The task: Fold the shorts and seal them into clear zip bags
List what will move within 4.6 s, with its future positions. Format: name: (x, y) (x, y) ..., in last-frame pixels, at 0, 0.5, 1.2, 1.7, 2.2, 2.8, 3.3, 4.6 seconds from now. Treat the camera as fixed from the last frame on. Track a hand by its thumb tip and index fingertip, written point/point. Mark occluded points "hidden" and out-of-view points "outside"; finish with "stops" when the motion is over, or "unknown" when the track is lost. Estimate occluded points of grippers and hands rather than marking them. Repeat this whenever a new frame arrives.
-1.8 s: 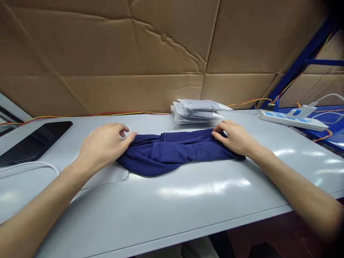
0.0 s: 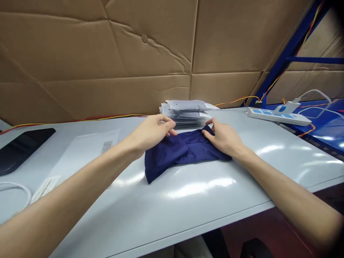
navy blue shorts: (180, 151) (187, 150) (185, 151) (186, 148) (168, 157) (183, 162) (186, 164) (154, 173)
clear zip bag: (82, 165) (82, 165) (82, 165) (82, 165) (82, 165) (86, 164) (114, 153) (123, 155)
left hand: (175, 124)/(175, 128) (182, 159)/(176, 139) (154, 161)/(155, 138) (163, 161)/(160, 138) (137, 148)/(145, 138) (128, 147)/(118, 148) (140, 155)/(149, 149) (150, 142)/(148, 147)
right hand: (203, 131)/(206, 126) (203, 131)/(206, 126) (204, 129)/(203, 125) (187, 121)/(186, 113) (166, 140)/(162, 141) (175, 144)/(178, 138) (182, 149)/(180, 147) (156, 161)/(158, 170)

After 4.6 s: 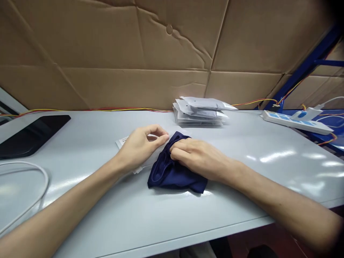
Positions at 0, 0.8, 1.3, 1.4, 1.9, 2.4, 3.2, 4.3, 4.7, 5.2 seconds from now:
navy blue shorts: (175, 168) (171, 158) (165, 150) (160, 152) (161, 149) (160, 149) (156, 148) (155, 139) (153, 138) (150, 141)
clear zip bag: (145, 147) (152, 142) (153, 140) (154, 138) (155, 136) (149, 141) (151, 137) (155, 140) (153, 138) (150, 142)
left hand: (173, 136)/(167, 141) (148, 151)/(146, 154) (146, 153)/(148, 154) (141, 150)/(144, 150) (153, 159)/(141, 150) (146, 156)/(145, 156) (146, 144)/(146, 139) (152, 166)/(153, 170) (150, 166)/(154, 171) (149, 166)/(152, 175)
right hand: (178, 156)/(177, 166) (171, 165)/(163, 148) (155, 154)/(159, 149) (159, 154)/(163, 153) (179, 154)/(177, 139) (176, 149)/(175, 142) (172, 145)/(169, 133) (158, 173)/(159, 166) (166, 157)/(168, 162) (180, 136)/(181, 142)

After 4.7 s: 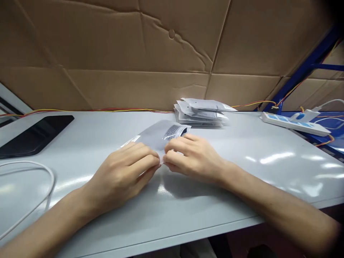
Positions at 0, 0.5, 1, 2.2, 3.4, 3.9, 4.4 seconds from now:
navy blue shorts: (157, 138) (154, 141) (157, 148) (144, 159) (102, 121) (102, 121) (107, 121)
clear zip bag: (157, 138) (154, 142) (157, 148) (136, 169) (102, 121) (103, 121) (107, 121)
clear zip bag: (206, 104) (206, 104) (206, 104) (206, 104) (205, 105) (179, 122) (158, 162)
navy blue shorts: hidden hidden hidden hidden (204, 105) (180, 121) (162, 160)
left hand: (153, 165)/(157, 170) (152, 165)/(155, 173) (160, 184)/(163, 190) (161, 168)/(157, 148) (132, 123)/(129, 126) (136, 116)/(140, 116) (168, 150)/(163, 147)
right hand: (168, 156)/(170, 161) (181, 136)/(183, 143) (191, 130)/(189, 131) (183, 140)/(180, 138) (230, 113)/(227, 107) (186, 134)/(184, 136) (187, 132)/(187, 134)

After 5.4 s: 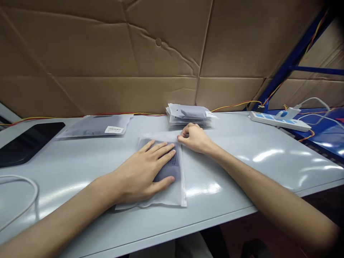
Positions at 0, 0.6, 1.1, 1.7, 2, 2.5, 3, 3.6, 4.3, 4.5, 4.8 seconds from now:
clear zip bag: (157, 172) (157, 169) (148, 158) (149, 162) (152, 165) (153, 166) (146, 165) (126, 167) (110, 167) stops
navy blue shorts: (162, 169) (162, 166) (152, 154) (154, 159) (158, 161) (161, 162) (190, 146) (186, 150) (181, 150) (181, 152) (186, 150)
left hand: (174, 178)/(178, 153) (172, 165)/(171, 147) (163, 151)/(160, 139) (165, 157)/(163, 138) (168, 161)/(167, 140) (170, 160)/(167, 140) (161, 159)/(159, 140) (153, 153)/(154, 147) (164, 162)/(174, 154) (165, 162)/(176, 155) (162, 159)/(170, 157)
right hand: (180, 137)/(183, 140) (176, 148)/(184, 153) (176, 157)/(188, 160) (172, 148)/(174, 146) (172, 141)/(174, 147) (172, 149)/(178, 153) (203, 136)/(206, 137) (180, 144)/(189, 146) (180, 147)/(183, 150) (181, 150)/(183, 151) (188, 139)/(192, 143)

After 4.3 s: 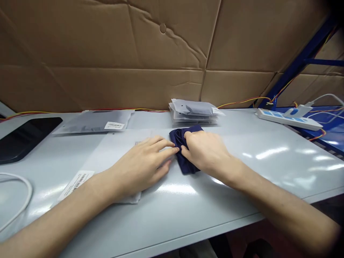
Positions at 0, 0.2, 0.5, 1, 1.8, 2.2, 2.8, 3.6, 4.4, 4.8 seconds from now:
navy blue shorts: (187, 149) (187, 151) (192, 149) (199, 146) (192, 141) (178, 144) (184, 144) (191, 155) (183, 169) (182, 171)
left hand: (169, 161)/(180, 154) (169, 162)/(182, 155) (166, 158)/(175, 157) (163, 153)/(163, 154) (165, 135)/(162, 113) (128, 151)/(126, 133) (152, 144)/(154, 142) (156, 142)/(146, 158) (158, 146)/(146, 152) (167, 151)/(170, 148)
right hand: (186, 146)/(189, 149) (187, 149)/(188, 150) (194, 137)/(199, 141) (224, 134)/(222, 131) (217, 139)/(215, 136) (218, 140)/(216, 136) (221, 138)/(220, 139) (234, 135)/(236, 144) (221, 146)/(218, 145) (224, 149)/(220, 146)

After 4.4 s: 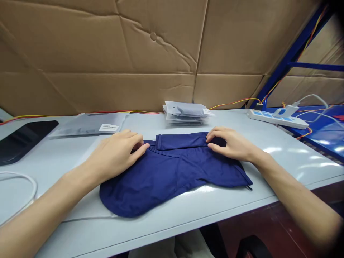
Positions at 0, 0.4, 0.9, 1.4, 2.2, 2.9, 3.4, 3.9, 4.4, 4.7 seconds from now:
navy blue shorts: (173, 168) (173, 169) (172, 183) (174, 179) (174, 174) (173, 174) (174, 175) (173, 181) (172, 179) (172, 169)
left hand: (149, 146)/(138, 152) (158, 151)/(162, 148) (158, 151)/(157, 154) (162, 142)/(162, 140) (163, 145)/(161, 134) (163, 144)/(161, 134) (164, 144)/(161, 133) (162, 137)/(159, 143) (158, 130)/(156, 131) (159, 128)/(155, 126)
right hand: (210, 145)/(208, 144) (214, 148)/(209, 145) (216, 143)/(214, 143) (205, 134)/(202, 134) (206, 134)/(202, 132) (206, 134)/(202, 132) (208, 131)/(205, 132) (209, 129)/(205, 131) (210, 123)/(208, 123) (216, 129)/(217, 128)

